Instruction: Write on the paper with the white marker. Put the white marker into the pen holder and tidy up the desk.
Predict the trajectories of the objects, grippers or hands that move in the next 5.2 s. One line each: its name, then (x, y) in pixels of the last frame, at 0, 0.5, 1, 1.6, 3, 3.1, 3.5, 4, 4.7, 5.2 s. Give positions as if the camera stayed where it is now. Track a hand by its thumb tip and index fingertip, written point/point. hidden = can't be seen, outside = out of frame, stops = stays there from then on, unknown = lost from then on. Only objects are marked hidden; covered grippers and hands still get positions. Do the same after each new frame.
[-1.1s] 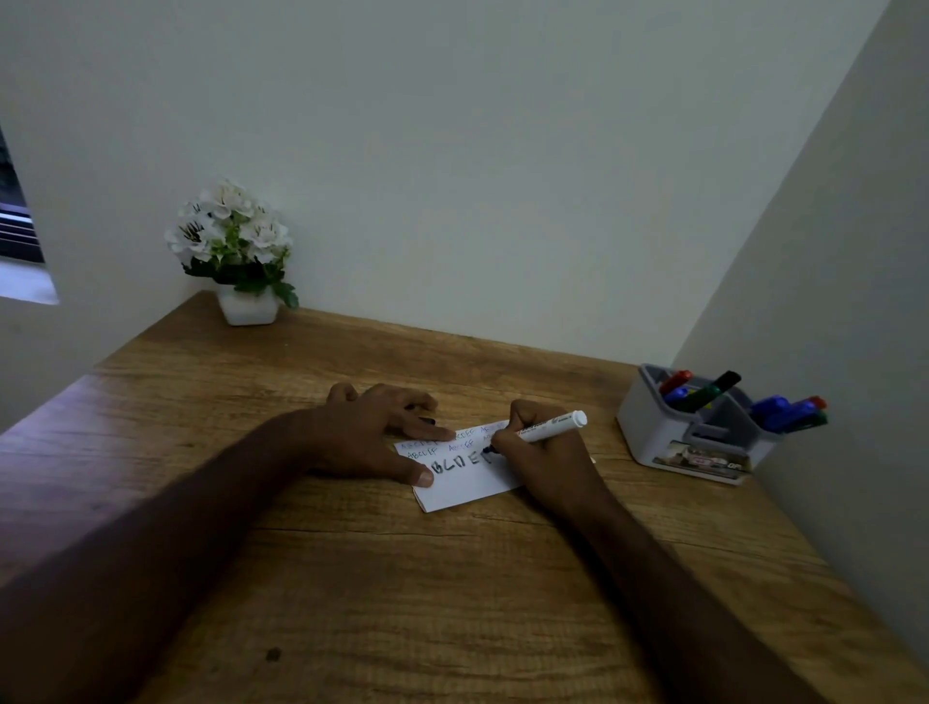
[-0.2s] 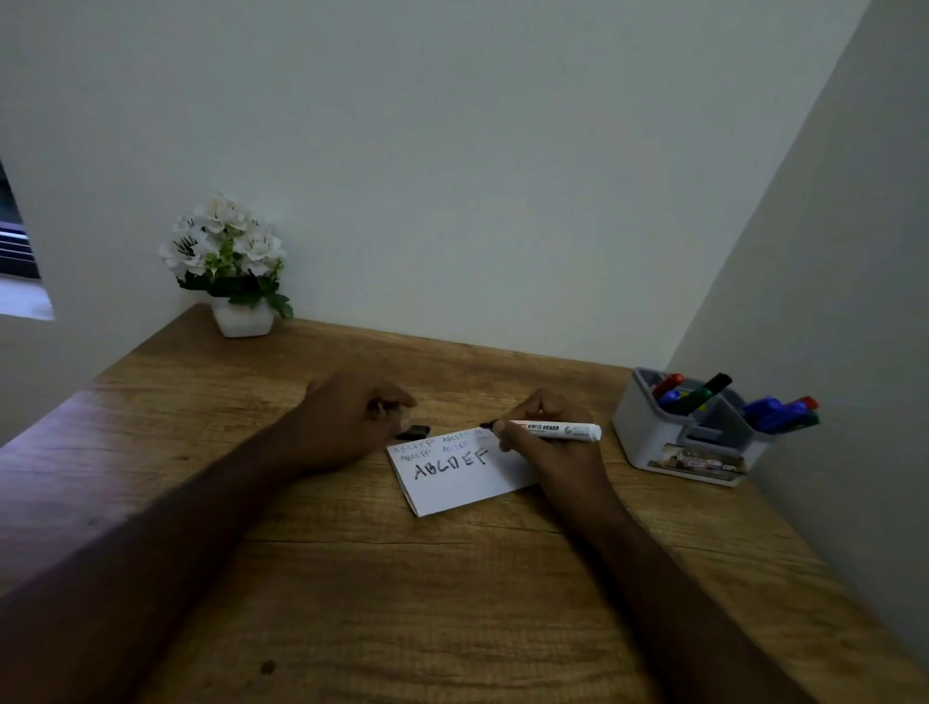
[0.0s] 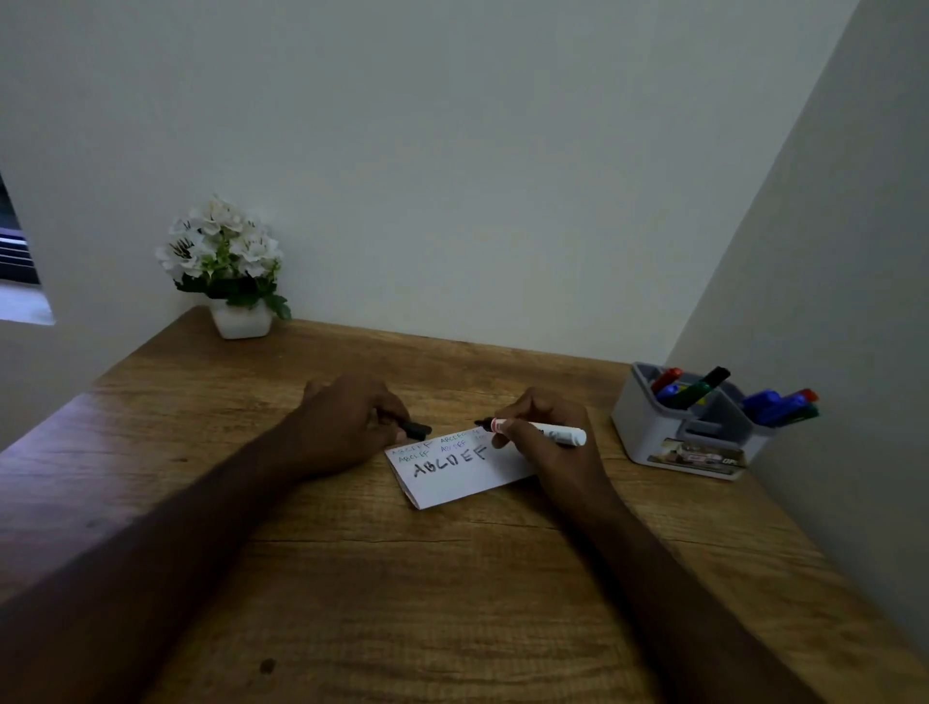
white marker: (533, 431) (537, 423) (525, 424) (521, 411) (786, 364) (767, 370) (744, 394) (744, 393) (745, 393) (717, 341)
black marker cap: (414, 430) (432, 405) (454, 411) (456, 403) (853, 330) (815, 339) hidden hidden (768, 385) (738, 335)
folded white paper with writing: (462, 466) (462, 466) (462, 466) (462, 466) (462, 466) (462, 466) (462, 466) (485, 442) (552, 420) (552, 420)
gray pen holder with markers: (690, 430) (690, 430) (690, 430) (690, 430) (690, 430) (690, 430) (690, 430) (690, 430) (690, 430) (672, 366)
left hand: (407, 423)/(416, 413) (431, 404)/(441, 395) (445, 418)/(465, 408) (450, 406)/(459, 409) (655, 378)/(651, 383) (657, 382)/(652, 387) (632, 376)/(626, 380) (499, 465)/(465, 435) (652, 407)/(652, 398) (629, 354)/(646, 346)
right hand: (502, 421)/(500, 438) (512, 410)/(509, 420) (498, 418)/(503, 423) (506, 404)/(509, 419) (810, 329)/(813, 336) (776, 344)/(784, 346) (739, 352)/(749, 356) (563, 451)/(566, 456) (789, 459)/(803, 445) (732, 391)/(710, 389)

